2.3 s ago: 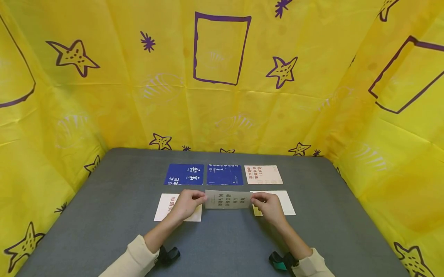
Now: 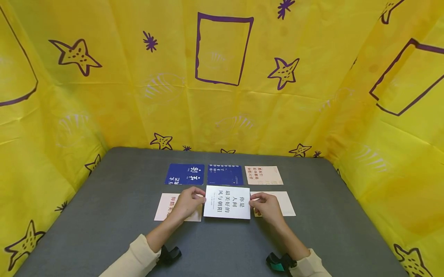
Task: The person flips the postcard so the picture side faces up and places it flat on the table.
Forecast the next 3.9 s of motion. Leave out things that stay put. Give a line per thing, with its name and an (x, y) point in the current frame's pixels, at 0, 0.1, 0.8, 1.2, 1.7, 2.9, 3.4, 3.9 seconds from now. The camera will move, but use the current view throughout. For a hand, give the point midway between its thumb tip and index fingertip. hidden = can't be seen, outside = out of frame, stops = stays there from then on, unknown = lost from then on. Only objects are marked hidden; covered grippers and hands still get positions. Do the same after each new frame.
left hand: (202, 199) (202, 200) (204, 204) (204, 206) (203, 207) (234, 207) (246, 207) (252, 207)
right hand: (248, 204) (248, 203) (248, 205) (246, 208) (245, 209) (271, 193) (279, 195) (284, 198)

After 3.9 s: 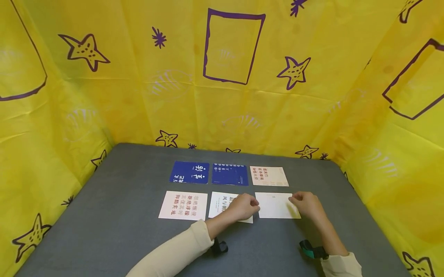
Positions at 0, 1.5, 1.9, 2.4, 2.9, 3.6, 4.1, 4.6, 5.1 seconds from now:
red postcard with white back: (277, 205) (277, 206) (279, 206) (280, 204) (281, 204) (283, 201) (283, 197) stops
left hand: (257, 209) (263, 209) (261, 206) (260, 204) (259, 204) (258, 202) (258, 198) stops
right hand: (290, 200) (290, 203) (294, 203) (298, 203) (299, 204) (301, 203) (302, 201) stops

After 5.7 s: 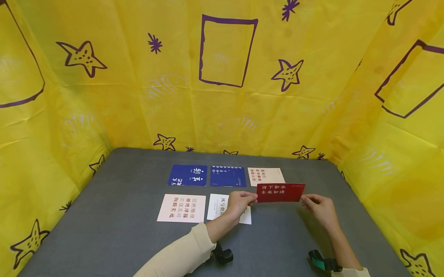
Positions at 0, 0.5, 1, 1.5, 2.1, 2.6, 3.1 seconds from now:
red postcard with white back: (280, 192) (278, 193) (276, 196) (275, 198) (276, 201) (276, 203) (276, 205)
right hand: (301, 199) (299, 201) (297, 203) (296, 203) (297, 205) stops

